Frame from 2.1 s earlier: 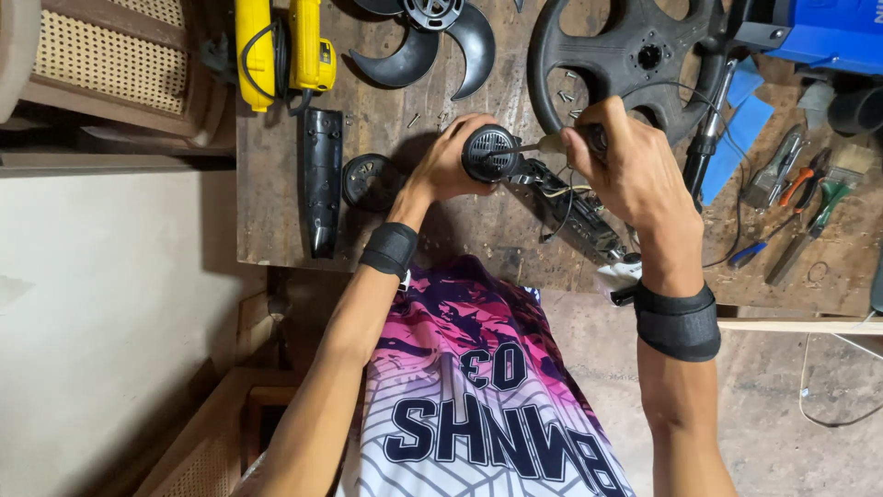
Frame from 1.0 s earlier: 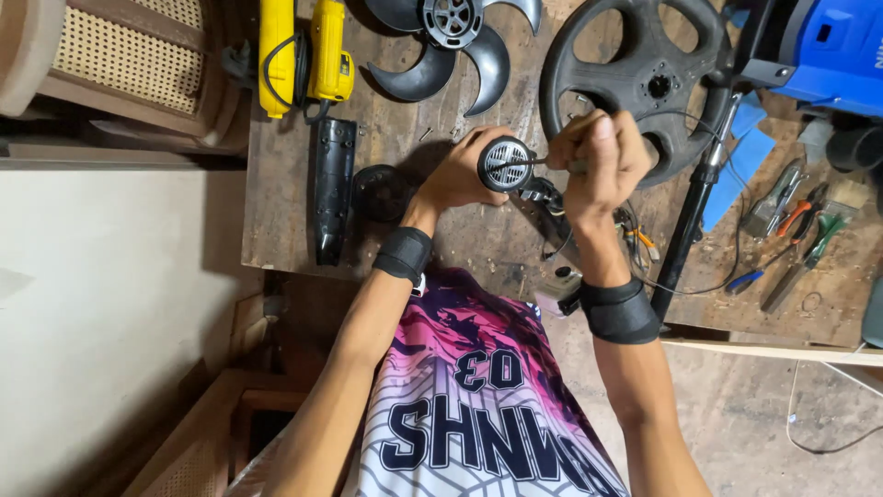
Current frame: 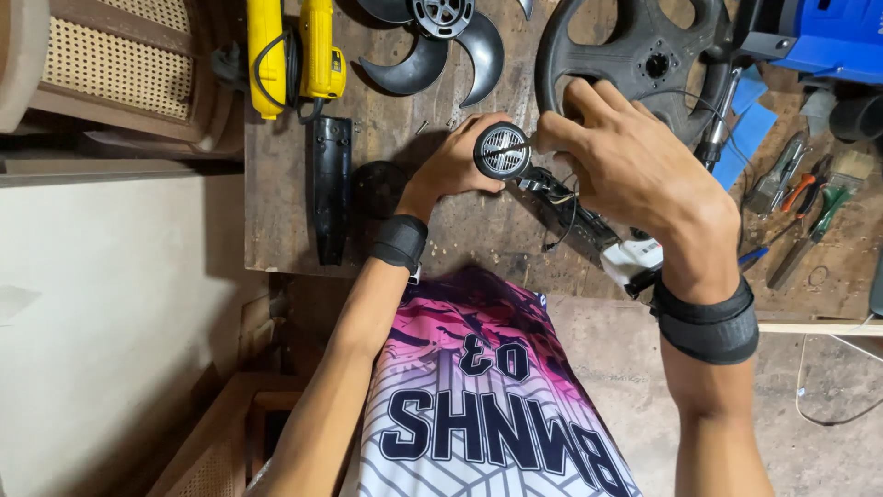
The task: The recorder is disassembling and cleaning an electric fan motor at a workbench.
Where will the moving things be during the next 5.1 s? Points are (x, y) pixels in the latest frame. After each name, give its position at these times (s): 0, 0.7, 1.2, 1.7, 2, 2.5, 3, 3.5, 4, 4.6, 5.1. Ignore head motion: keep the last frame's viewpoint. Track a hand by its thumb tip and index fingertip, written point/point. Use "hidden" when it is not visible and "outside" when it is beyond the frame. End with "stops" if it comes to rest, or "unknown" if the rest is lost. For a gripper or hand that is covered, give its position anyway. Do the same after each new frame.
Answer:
screwdriver with pale handle: (530, 142) (535, 149) (552, 148) (544, 149) (541, 148) (557, 140) (554, 145) (552, 144) (569, 145) (547, 143) (558, 148)
right hand: (559, 158)/(547, 137) (552, 133)/(583, 101) (566, 128)/(609, 105) (562, 133)/(569, 109) (556, 134)/(578, 104) (537, 152)/(551, 103) (566, 125)/(602, 106) (562, 148)/(560, 118) (578, 163)/(569, 128) (560, 136)/(590, 106) (565, 154)/(560, 113)

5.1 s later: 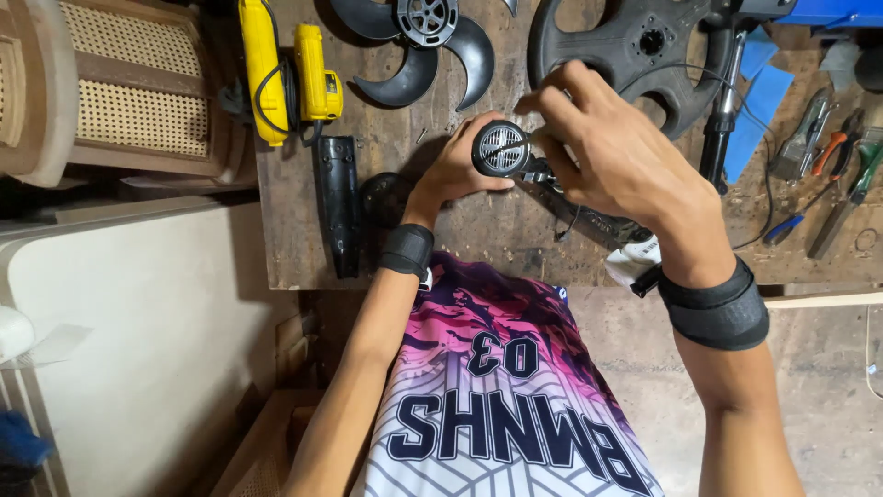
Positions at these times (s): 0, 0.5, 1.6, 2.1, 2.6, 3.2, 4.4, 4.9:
screwdriver with pale handle: (533, 138) (538, 139) (551, 139) (539, 142) (562, 148) (591, 142) (519, 210) (509, 197)
black vented motor cover: (499, 149) (497, 149) (497, 149) (505, 152) (506, 153) (511, 154) (524, 148) (524, 150)
metal fan motor with black neck: (537, 174) (543, 169) (534, 184) (541, 181) (542, 188) (551, 171) (568, 169) (566, 171)
left hand: (508, 188)/(502, 116) (507, 186)/(499, 115) (507, 186)/(499, 114) (511, 191)/(508, 119) (509, 188)/(510, 122) (513, 189)/(512, 120) (528, 183)/(524, 114) (528, 186)/(524, 116)
right hand: (542, 144)/(530, 104) (520, 153)/(525, 93) (533, 146)/(547, 91) (549, 146)/(533, 109) (546, 162)/(544, 125) (576, 158)/(581, 124) (542, 231)/(523, 204) (515, 207)/(507, 192)

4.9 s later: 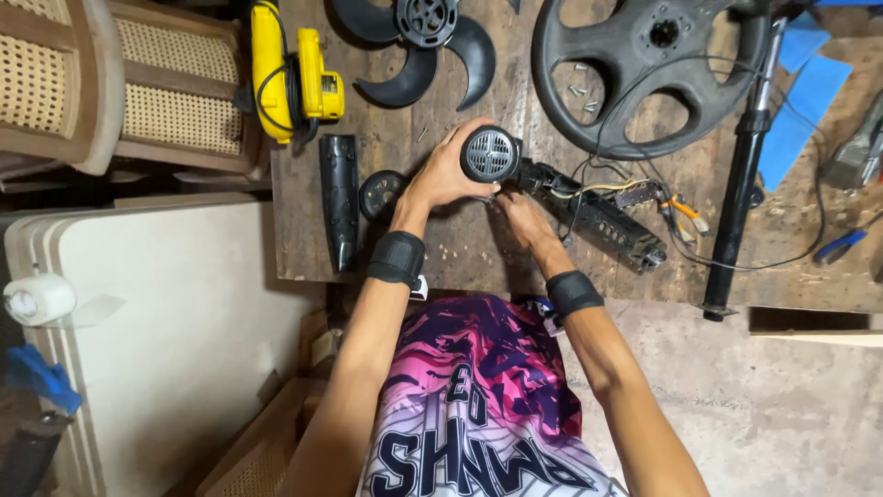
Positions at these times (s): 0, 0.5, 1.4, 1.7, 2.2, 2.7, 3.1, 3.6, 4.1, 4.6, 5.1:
black vented motor cover: (488, 153) (485, 153) (491, 156) (487, 156) (443, 156) (416, 231) (445, 238) (467, 243) (457, 241) (459, 243) (450, 236)
metal fan motor with black neck: (533, 175) (530, 173) (526, 170) (524, 167) (499, 155) (489, 157) (489, 149) (494, 145) stops
left hand: (493, 190)/(489, 119) (492, 189)/(489, 119) (494, 192)/(491, 121) (492, 193)/(486, 120) (456, 191)/(416, 123) (433, 253)/(388, 210) (459, 262)/(426, 217) (452, 247)/(430, 221) (408, 233)/(413, 221) (415, 228)/(437, 235) (408, 224)/(402, 223)
right hand: (503, 212)/(496, 196) (498, 158)/(505, 141) (518, 191)/(531, 150) (523, 183)/(525, 146) (522, 187)/(524, 148) (533, 181)/(524, 149) stops

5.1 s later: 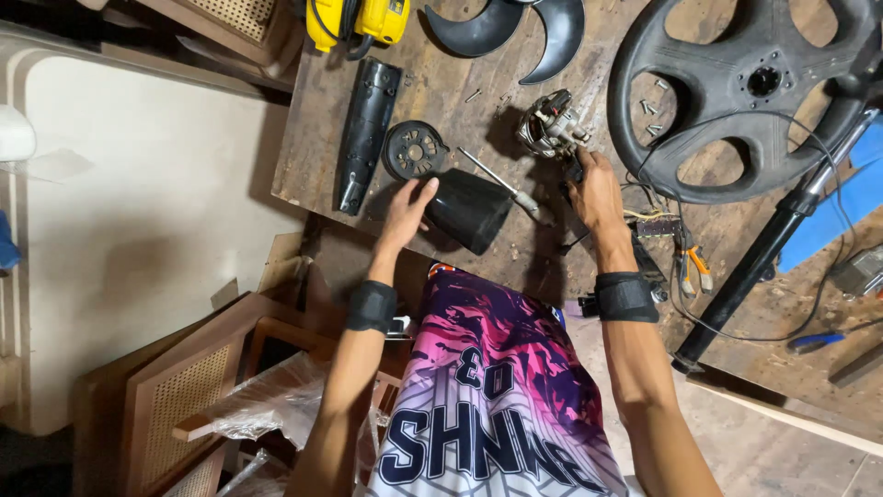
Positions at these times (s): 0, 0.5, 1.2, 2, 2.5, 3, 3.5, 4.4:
black vented motor cover: (468, 210) (361, 124) (302, 131) (312, 133) stops
metal fan motor with black neck: (550, 127) (556, 127) (549, 132) (530, 164) (527, 165) (527, 150) (515, 150) (519, 142)
left hand: (432, 183)/(422, 180) (352, 136)/(310, 118) (322, 140)/(273, 130) (512, 127)/(511, 136) (516, 159)/(517, 131) (514, 149)/(523, 115) (498, 161)/(495, 129) (519, 168)/(499, 124)
right hand: (571, 184)/(580, 146) (569, 182)/(582, 146) (565, 187)/(576, 150) (566, 195)/(567, 151) (546, 204)/(570, 150) (550, 201)/(569, 151) (567, 198)/(589, 164) (524, 217)/(530, 198)

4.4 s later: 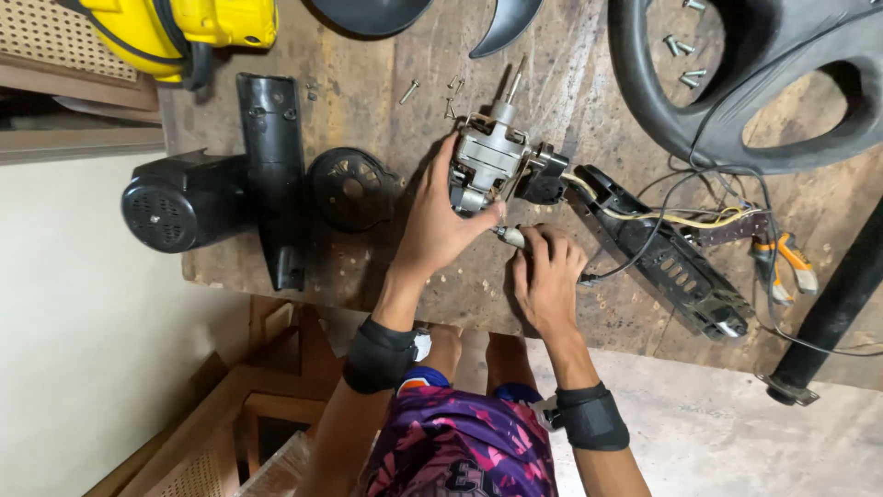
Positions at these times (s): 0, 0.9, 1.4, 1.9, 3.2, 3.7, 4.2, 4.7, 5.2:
left hand: (497, 199)/(453, 134) (466, 214)/(446, 172) (466, 224)/(444, 185) (451, 224)/(443, 213) (460, 202)/(446, 193) (457, 230)/(448, 216) (489, 206)/(444, 153) (495, 207)/(446, 152) (481, 190)/(449, 149)

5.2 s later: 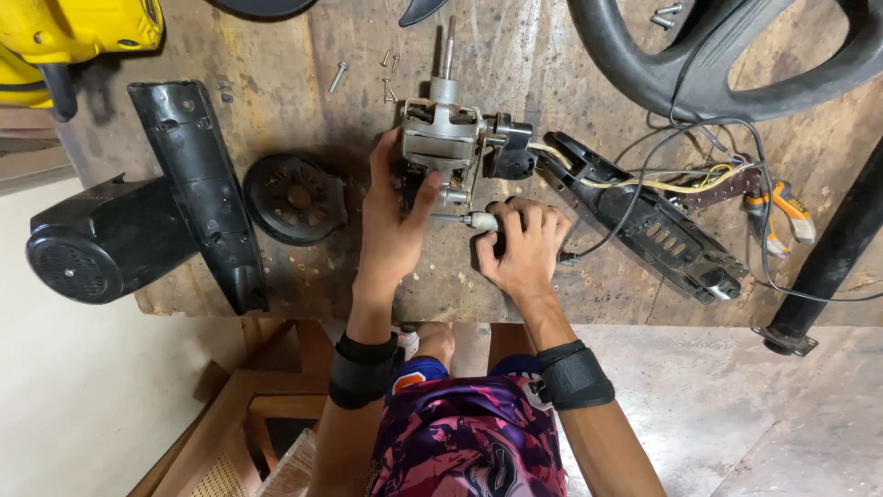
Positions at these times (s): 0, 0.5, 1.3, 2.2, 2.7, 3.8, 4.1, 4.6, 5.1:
screwdriver with pale handle: (473, 220) (473, 220) (499, 238) (514, 275) (486, 231) (473, 250) (476, 256) (584, 222) (625, 220)
metal fan motor with black neck: (441, 139) (435, 139) (432, 118) stops
left hand: (437, 177)/(398, 132) (439, 177)/(403, 135) (418, 208)/(371, 174) (445, 343)/(429, 329) (480, 293)/(474, 261) (484, 259)/(480, 244) (511, 290)/(511, 273) (575, 246)/(574, 250) (612, 252)/(608, 250)
right hand: (491, 233)/(497, 208) (487, 235)/(495, 207) (530, 261)/(528, 230) (594, 286)/(582, 272) (539, 254)/(512, 227) (502, 255)/(494, 238) (549, 227)/(540, 209) outside outside

